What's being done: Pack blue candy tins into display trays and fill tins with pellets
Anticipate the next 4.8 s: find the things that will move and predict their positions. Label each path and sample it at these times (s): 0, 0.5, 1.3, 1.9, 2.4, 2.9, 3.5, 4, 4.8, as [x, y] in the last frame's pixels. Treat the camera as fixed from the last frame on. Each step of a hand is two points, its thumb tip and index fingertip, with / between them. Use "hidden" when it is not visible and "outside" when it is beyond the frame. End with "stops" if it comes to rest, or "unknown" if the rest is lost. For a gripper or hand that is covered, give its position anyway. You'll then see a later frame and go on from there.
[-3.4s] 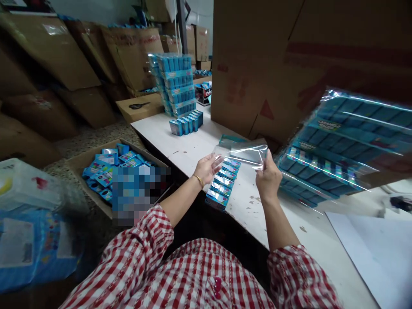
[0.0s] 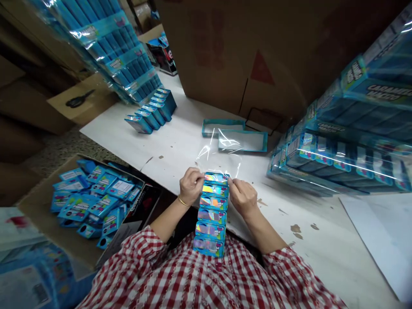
display tray filled with blue candy tins: [212, 215] [213, 211] [214, 209] [215, 210] [215, 208] [216, 212] [209, 212] [202, 194] [198, 194]
clear plastic sleeve: [220, 154] [217, 160] [216, 176] [217, 178] [217, 183] [217, 200] [210, 209] [203, 192] [199, 193]
left hand: [202, 177]/[204, 179] [202, 180]/[199, 186] [198, 195]/[196, 199] [201, 197]/[203, 197] [198, 202]/[198, 204] [194, 230]/[194, 234] [175, 226]/[177, 231] [172, 202]/[178, 203] [167, 197]/[172, 197]
right hand: [231, 185]/[228, 182] [231, 186]/[230, 189] [231, 200]/[230, 201] [233, 197]/[233, 200] [232, 210]/[231, 212] [232, 244]/[235, 250] [210, 255]/[214, 261] [230, 186]/[231, 176] [230, 180]/[232, 180]

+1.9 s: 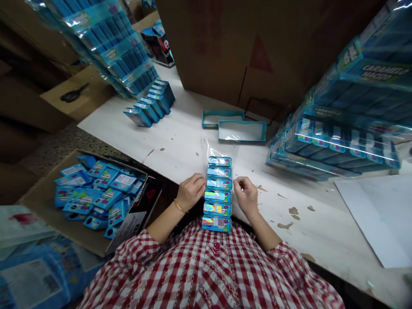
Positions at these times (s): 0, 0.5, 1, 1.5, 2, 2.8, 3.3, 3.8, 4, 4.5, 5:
display tray filled with blue candy tins: [218, 194] [219, 194] [219, 197] [213, 197] [205, 181] [202, 180] [200, 191] outside outside outside outside
clear plastic sleeve: [220, 165] [219, 170] [219, 186] [214, 194] [205, 180] [202, 180] [200, 189] outside outside outside outside
teal cardboard display tray: [242, 130] [242, 130] [242, 130] [242, 130] [242, 130] [242, 130] [242, 130] [242, 130] [242, 130] [242, 130] [227, 148]
left hand: [205, 183]/[206, 184] [202, 189]/[201, 190] [199, 213]/[199, 217] [181, 210]/[183, 215] [176, 190]/[181, 192] [171, 186]/[176, 186] [167, 191]/[167, 193] [344, 78]/[322, 100] [372, 62]/[361, 78] [329, 81]/[315, 92] [222, 161]/[220, 164]
right hand: [235, 182]/[235, 185] [234, 196]/[233, 197] [235, 224]/[238, 230] [215, 235]/[219, 241] [233, 170]/[233, 162] [232, 166]/[234, 167] [237, 165]/[242, 169] outside outside outside [262, 198]/[256, 199]

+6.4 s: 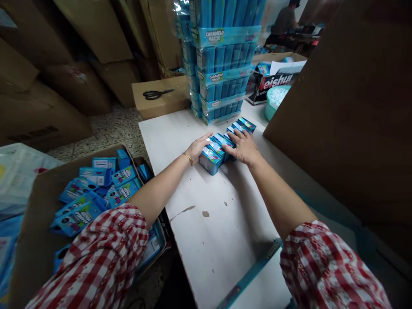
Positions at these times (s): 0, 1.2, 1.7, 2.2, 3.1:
bunch of three blue candy tins: [216, 153] hidden [215, 235] [220, 289] [311, 295]
bunch of three blue candy tins: [234, 136] hidden [219, 188] [222, 204] [222, 204]

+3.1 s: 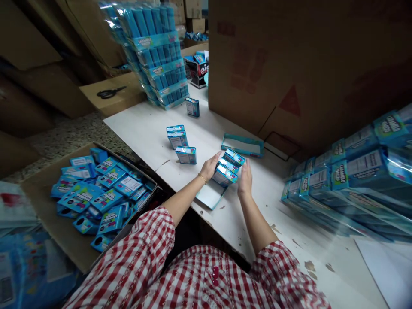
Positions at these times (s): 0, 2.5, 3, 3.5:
bunch of three blue candy tins: [181, 143] [171, 152] [219, 234] [224, 207]
left hand: [217, 156]/[222, 153] [177, 165]/[161, 141] unknown

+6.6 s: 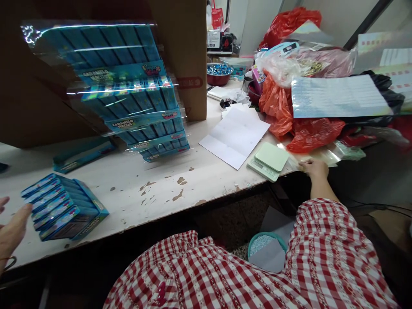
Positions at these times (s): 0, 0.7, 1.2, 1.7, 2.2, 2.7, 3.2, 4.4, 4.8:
clear plastic sleeve: [297, 163] [275, 134] [151, 191] [154, 197] [159, 191] [139, 194] [106, 213] [39, 202] outside
right hand: [299, 165]/[302, 166] [285, 138]/[284, 139] [145, 226]/[151, 226] unknown

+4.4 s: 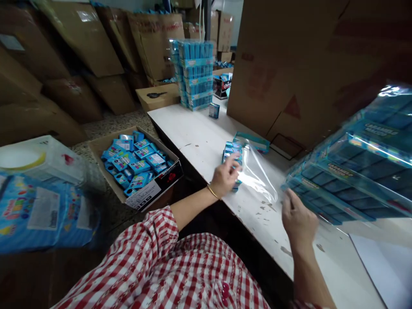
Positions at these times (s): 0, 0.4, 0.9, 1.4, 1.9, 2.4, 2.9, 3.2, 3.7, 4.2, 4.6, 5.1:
teal cardboard display tray: [232, 172] [232, 172] [232, 172] [232, 171] [223, 198] [225, 192] [225, 190] [226, 188] [224, 190] [223, 191] [223, 194] [228, 198]
bunch of three blue candy tins: [233, 150] [233, 150] [233, 150] [233, 152] [227, 174] [230, 169] [230, 167] [231, 166] [229, 166] [228, 168] [228, 169] [237, 173]
bunch of three blue candy tins: [233, 169] [233, 169] [233, 169] [232, 172] [223, 203] [225, 195] [225, 192] [226, 190] [225, 193] [225, 196] [223, 199] [226, 204]
clear plastic sleeve: [257, 174] [241, 141] [258, 74] [233, 140] [231, 153] [228, 153] [232, 150] [234, 149] [234, 148] [229, 153] [228, 159] [231, 186]
left hand: [241, 169]/[242, 162] [221, 137]/[223, 136] [221, 107]/[221, 101] [222, 147]/[223, 146] [219, 165]/[218, 164] [220, 164]/[221, 166] [222, 159]/[222, 161] [222, 157]/[223, 159] [217, 167]/[219, 167] [215, 167]/[212, 171] [212, 180]/[209, 186] [205, 202]/[201, 211]
right hand: [287, 200]/[288, 191] [255, 146]/[260, 146] [262, 111]/[260, 113] [240, 148]/[237, 153] [239, 169]/[238, 170] [241, 166]/[238, 167] [244, 164]/[243, 169] [244, 166]/[242, 167] [239, 176]/[236, 175] [238, 176]/[237, 181] [238, 188]/[238, 194] [243, 224]/[241, 235]

